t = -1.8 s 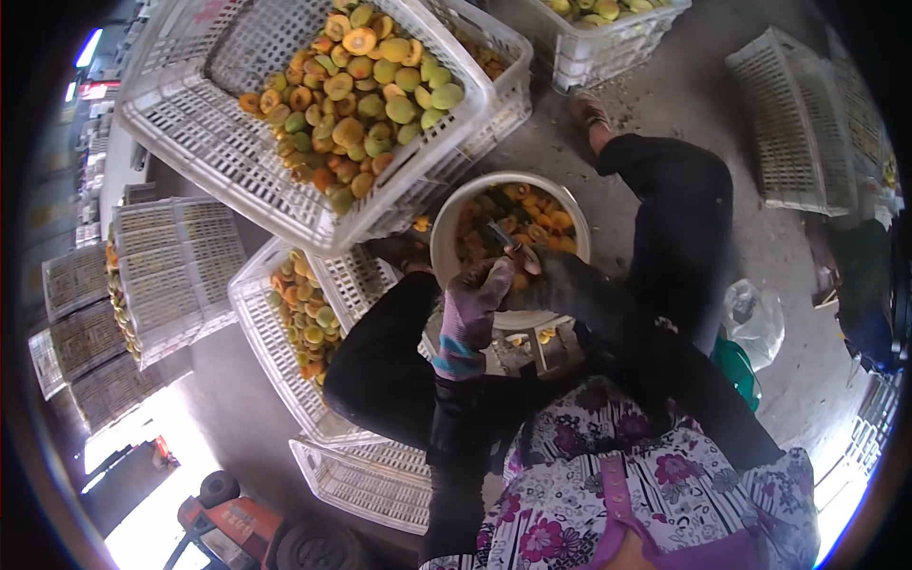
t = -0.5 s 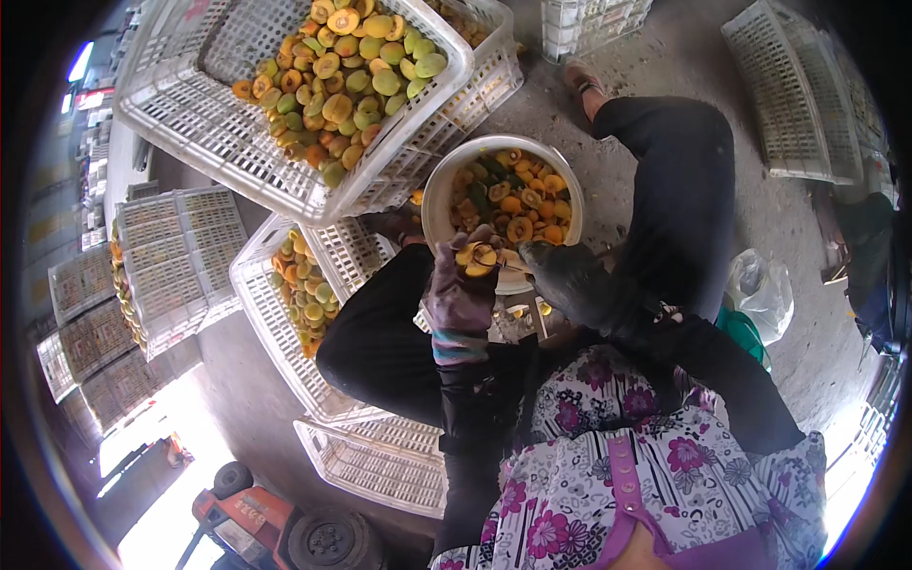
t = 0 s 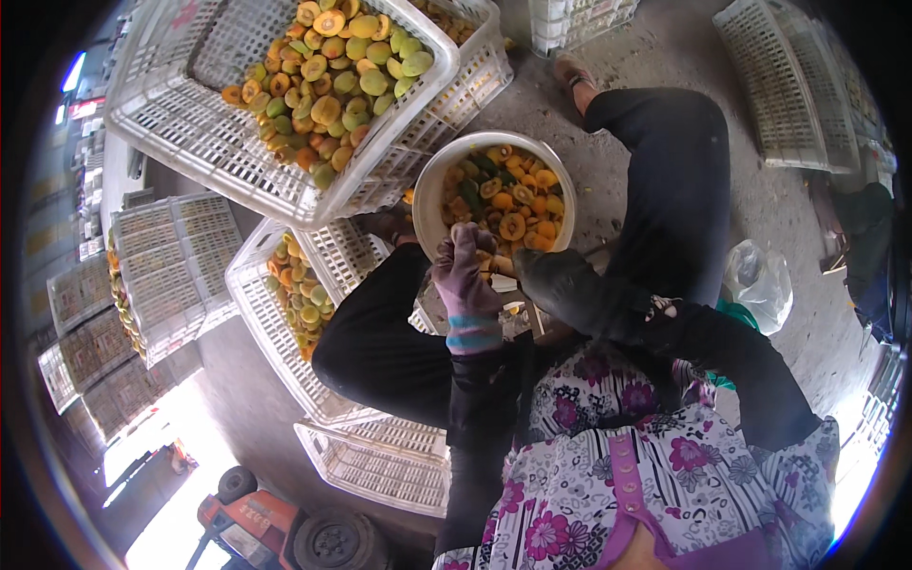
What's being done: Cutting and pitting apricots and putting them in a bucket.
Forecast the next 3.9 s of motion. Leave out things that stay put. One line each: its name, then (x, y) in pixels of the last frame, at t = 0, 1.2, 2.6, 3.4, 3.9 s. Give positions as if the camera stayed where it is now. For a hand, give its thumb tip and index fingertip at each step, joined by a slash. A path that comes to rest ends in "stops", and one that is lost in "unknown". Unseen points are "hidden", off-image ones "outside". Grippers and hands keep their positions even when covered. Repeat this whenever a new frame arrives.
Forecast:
metal pitting knife with wooden handle: (497, 264) (530, 236) (505, 268) (491, 291) (548, 250)
yellow-orange apricot half: hidden hidden (481, 264) (429, 262) hidden
left hand: (459, 230)/(472, 225) (369, 255)/(359, 230) (440, 234)/(481, 233) (380, 255)/(407, 240) (309, 139)/(305, 138)
right hand: (530, 280)/(531, 267) (549, 250)/(554, 243) (532, 282)/(527, 262) (509, 302)/(501, 289) (563, 266)/(549, 239)

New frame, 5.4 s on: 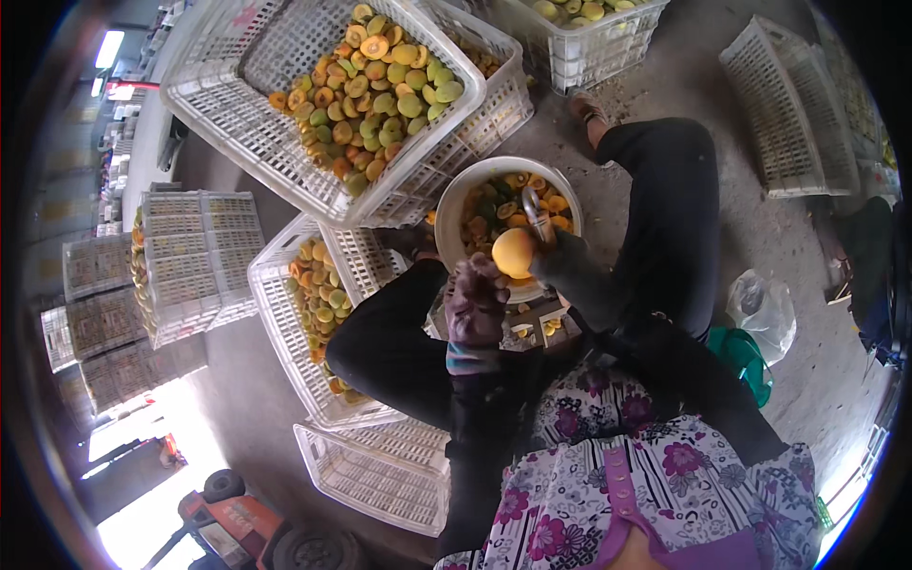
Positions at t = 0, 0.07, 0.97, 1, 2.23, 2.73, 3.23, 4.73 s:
metal pitting knife with wooden handle: (537, 217) (537, 222) (509, 283) (506, 285) (511, 293) (501, 288) (566, 193) (520, 278)
large orange apricot half: (514, 252) (515, 255) (474, 276) (471, 280) (490, 280) (465, 272) hidden (494, 258)
left hand: (459, 273)/(480, 254) (462, 266)/(482, 248) (475, 272)/(471, 253) (462, 270)/(469, 254) (459, 248)/(501, 271) (422, 254)/(468, 250) (514, 231)/(509, 220) (458, 251)/(495, 235)
right hand: (525, 266)/(526, 247) (526, 268)/(527, 242) (522, 305)/(527, 281) (521, 305)/(527, 282) (512, 316)/(519, 313) (512, 303)/(511, 327) (562, 208)/(559, 214) (534, 309)/(535, 322)

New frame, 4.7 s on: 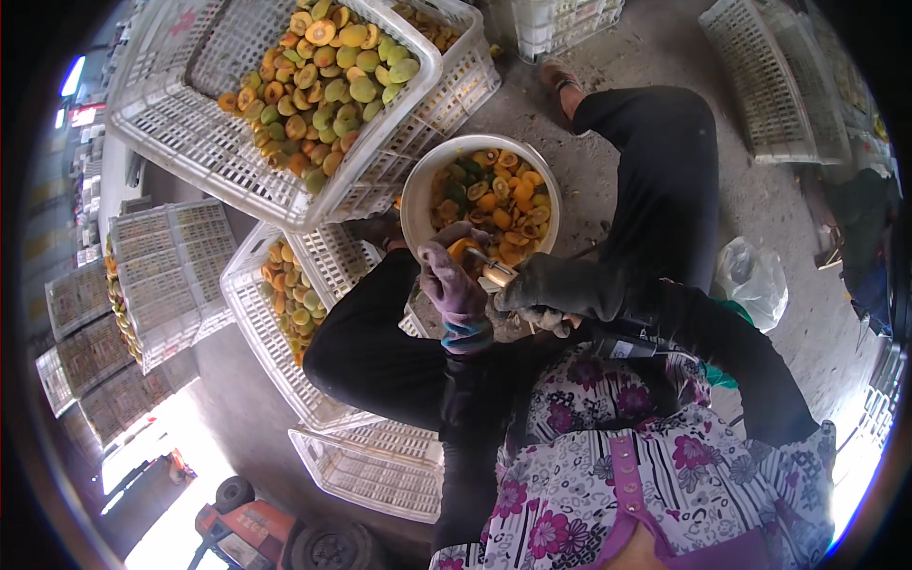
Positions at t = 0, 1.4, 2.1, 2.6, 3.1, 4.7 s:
metal pitting knife with wooden handle: (494, 272) (517, 245) (492, 253) (491, 267) (507, 278) (538, 235)
large orange apricot half: (463, 254) (447, 258) (468, 242) (472, 257) (482, 256) (200, 490)
left hand: (422, 251)/(463, 227) (407, 247)/(445, 230) (435, 241)/(459, 215) (431, 240)/(466, 228) (447, 226)/(487, 235) (155, 513)/(143, 393)
right hand: (512, 305)/(515, 318) (522, 264)/(528, 244) (490, 278)/(502, 269) (510, 288)/(517, 285) (532, 284)/(531, 277) (567, 294)/(553, 275)

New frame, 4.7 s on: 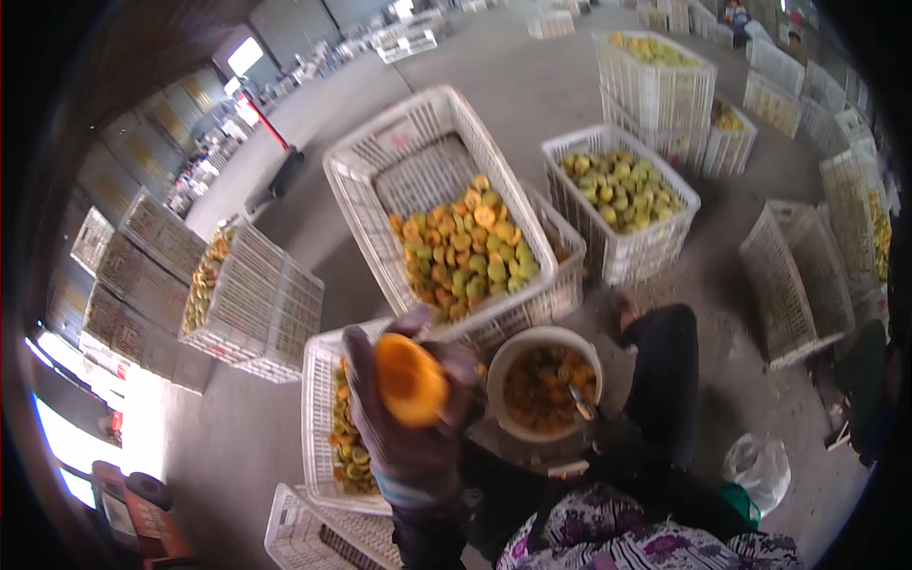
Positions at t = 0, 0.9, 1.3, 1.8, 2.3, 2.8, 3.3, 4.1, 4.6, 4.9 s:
metal pitting knife with wooden handle: (581, 403) (570, 410) (542, 415) (556, 411) (567, 403) (534, 407) (544, 413) (546, 432) stops
large orange apricot half: (409, 379) (370, 396) (511, 407) (369, 389) hidden hidden hidden hidden hidden hidden
orange apricot half: hidden hidden hidden hidden hidden (504, 387) (522, 408) hidden hidden hidden
left hand: (373, 363)/(407, 325) (346, 386)/(373, 383) (484, 386)/(515, 390) (370, 390)/(389, 374) (454, 316)/(449, 321) (482, 360)/(512, 370) (499, 379)/(531, 396) (515, 399)/(518, 388) (524, 383)/(525, 379) (507, 389)/(519, 380)
right hand: (591, 446)/(584, 433) (572, 425)/(579, 418) (551, 438)/(561, 415) (567, 428)/(573, 410) (571, 421)/(574, 409) (544, 424)/(548, 403) (560, 429)/(561, 406) (548, 446)/(550, 437) (533, 448)/(535, 441) (537, 449)/(536, 443)

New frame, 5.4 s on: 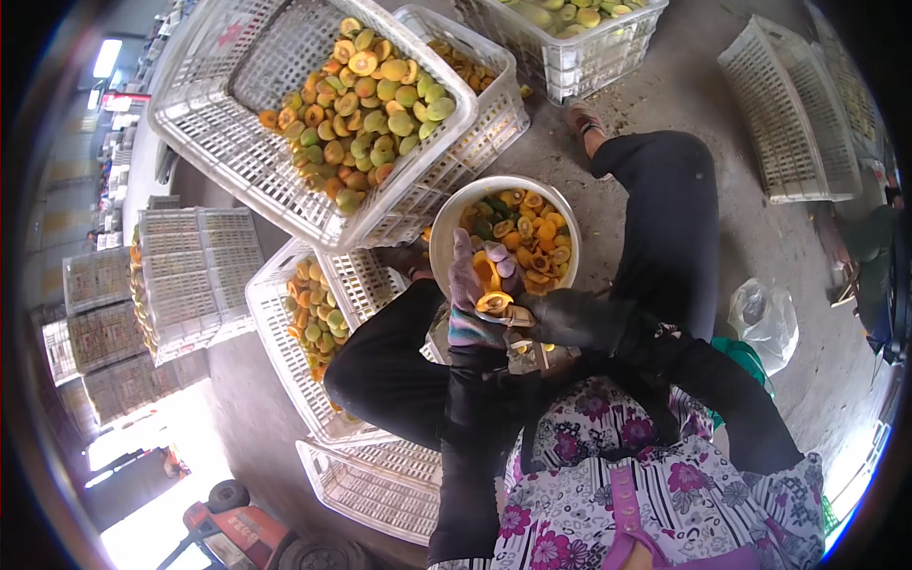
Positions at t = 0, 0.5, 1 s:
metal pitting knife with wooden handle: (513, 313) (526, 287) (522, 273)
yellow-green apricot half: (349, 199) (349, 199) (379, 228)
left hand: (456, 236)/(493, 253) (353, 185)/(354, 184) (352, 220)/(381, 199)
right hand: (523, 328)/(521, 307) (566, 302)/(576, 288) (542, 294)/(545, 267)

